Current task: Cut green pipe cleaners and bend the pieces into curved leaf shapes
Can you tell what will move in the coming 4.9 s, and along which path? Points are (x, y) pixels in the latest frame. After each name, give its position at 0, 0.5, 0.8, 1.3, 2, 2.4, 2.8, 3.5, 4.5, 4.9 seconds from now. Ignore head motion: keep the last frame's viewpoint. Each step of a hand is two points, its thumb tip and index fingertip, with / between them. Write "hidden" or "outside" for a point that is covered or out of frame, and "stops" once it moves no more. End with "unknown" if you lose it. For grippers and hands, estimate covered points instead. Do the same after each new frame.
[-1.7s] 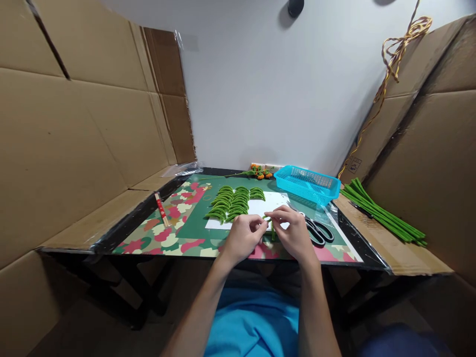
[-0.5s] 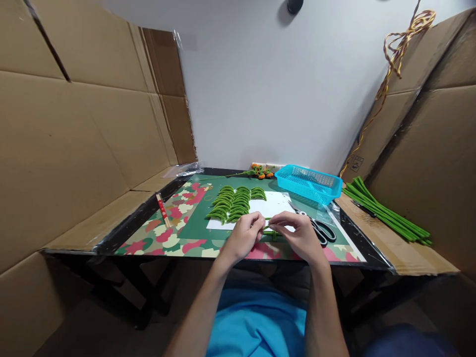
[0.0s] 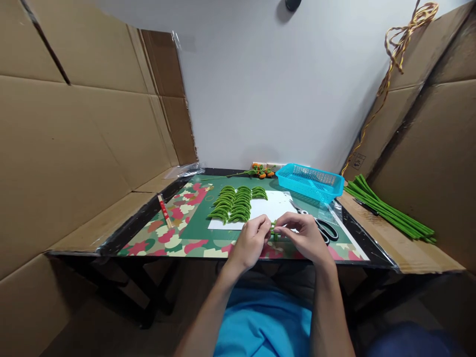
left hand: (272, 219)/(267, 235) (269, 220)/(263, 230) (272, 218)/(265, 227) (273, 217)/(266, 227) (271, 216)/(271, 225) (273, 218)/(271, 228) (270, 216)/(267, 228) stops
right hand: (274, 227)/(276, 232) (270, 226)/(273, 230) (274, 223)/(276, 228) (274, 221)/(274, 226) (278, 218)/(277, 219) (274, 221)/(272, 222) (271, 227)/(271, 227) (276, 222)/(276, 225) (275, 224)/(272, 228) (272, 224)/(272, 221)

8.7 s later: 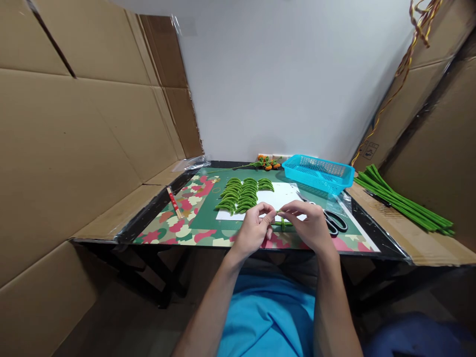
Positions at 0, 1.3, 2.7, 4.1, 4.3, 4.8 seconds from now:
short green pipe cleaner piece: (278, 212) (277, 210) (279, 229) (284, 240) (286, 240) (289, 239)
left hand: (281, 210)/(276, 217) (277, 211)/(275, 215) (271, 236)/(276, 237) (284, 236)/(279, 245) (287, 237)/(281, 243) (286, 238)/(284, 246)
right hand: (280, 212)/(279, 216) (280, 215)/(278, 220) (279, 233)/(280, 245) (289, 245)/(284, 249) (288, 240)/(290, 250) (289, 239)/(290, 253)

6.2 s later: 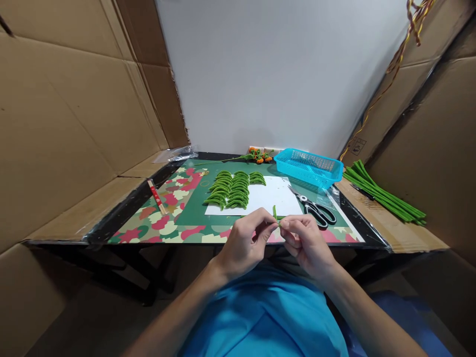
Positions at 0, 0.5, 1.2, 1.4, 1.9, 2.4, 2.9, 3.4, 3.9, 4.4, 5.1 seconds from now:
short green pipe cleaner piece: (279, 223) (271, 214) (270, 217) (274, 217) (273, 215) (275, 216) (278, 212) (276, 217) (273, 213) (271, 214) (274, 217)
left hand: (278, 226)/(276, 233) (272, 215)/(269, 217) (269, 218)/(269, 222) (270, 222)/(275, 225) (273, 217)/(274, 217) (270, 217)/(271, 221) (273, 216)/(271, 222) (276, 219)/(271, 228) (271, 215)/(268, 223) (274, 214)/(270, 219) (278, 221)/(271, 221)
right hand: (279, 221)/(282, 234) (274, 216)/(275, 225) (275, 220)/(272, 226) (277, 218)/(275, 227) (277, 218)/(271, 221) (277, 220)/(270, 223) (277, 214)/(275, 217) (275, 218)/(276, 230) (273, 215)/(269, 217) (275, 215)/(267, 204) (275, 218)/(269, 223)

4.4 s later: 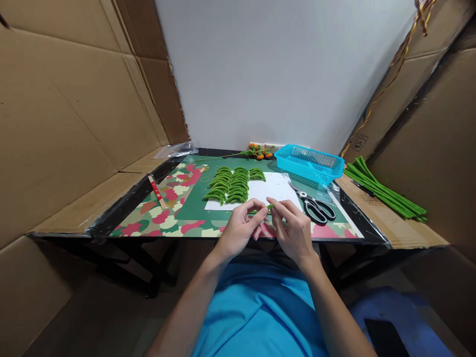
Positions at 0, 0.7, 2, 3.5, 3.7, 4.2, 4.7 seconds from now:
short green pipe cleaner piece: (269, 208) (271, 211) (261, 186) stops
long green pipe cleaner: hidden hidden hidden hidden hidden (392, 132) (334, 167)
left hand: (273, 209)/(269, 214) (276, 215)/(270, 216) (265, 212)/(265, 217) (241, 203)/(241, 214) (241, 205)/(241, 217) (237, 186)/(244, 193) (266, 147)/(293, 146)
right hand: (274, 210)/(266, 199) (273, 213)/(268, 218) (263, 187)/(264, 191) (392, 197)/(393, 198) (398, 193)/(397, 196) (416, 131)/(425, 133) (397, 176)/(401, 180)

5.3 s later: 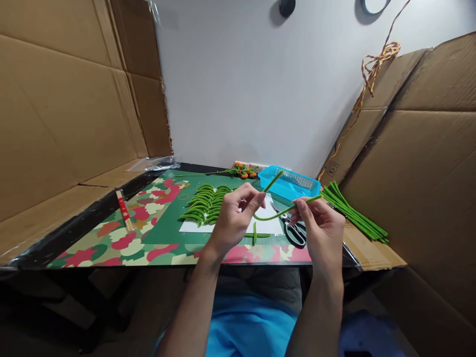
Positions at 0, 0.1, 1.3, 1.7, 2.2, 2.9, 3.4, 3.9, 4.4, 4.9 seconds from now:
long green pipe cleaner: (262, 218) (264, 214) (267, 214) (266, 217) (264, 222) (259, 232) (263, 226) (263, 230) (263, 232) (267, 226)
left hand: (269, 196)/(264, 212) (274, 205)/(272, 218) (271, 212)/(265, 231) (268, 216)/(264, 236) (266, 216)/(255, 236) (250, 231)/(247, 266) (252, 235)/(243, 264) (256, 239)/(247, 268) stops
right hand: (300, 201)/(294, 208) (297, 199)/(289, 208) (286, 206)/(275, 207) (277, 205)/(268, 208) (283, 204)/(275, 207) (282, 205)/(272, 209) (278, 203)/(269, 209) (281, 203)/(272, 208) (281, 203)/(273, 207) (286, 202)/(276, 206)

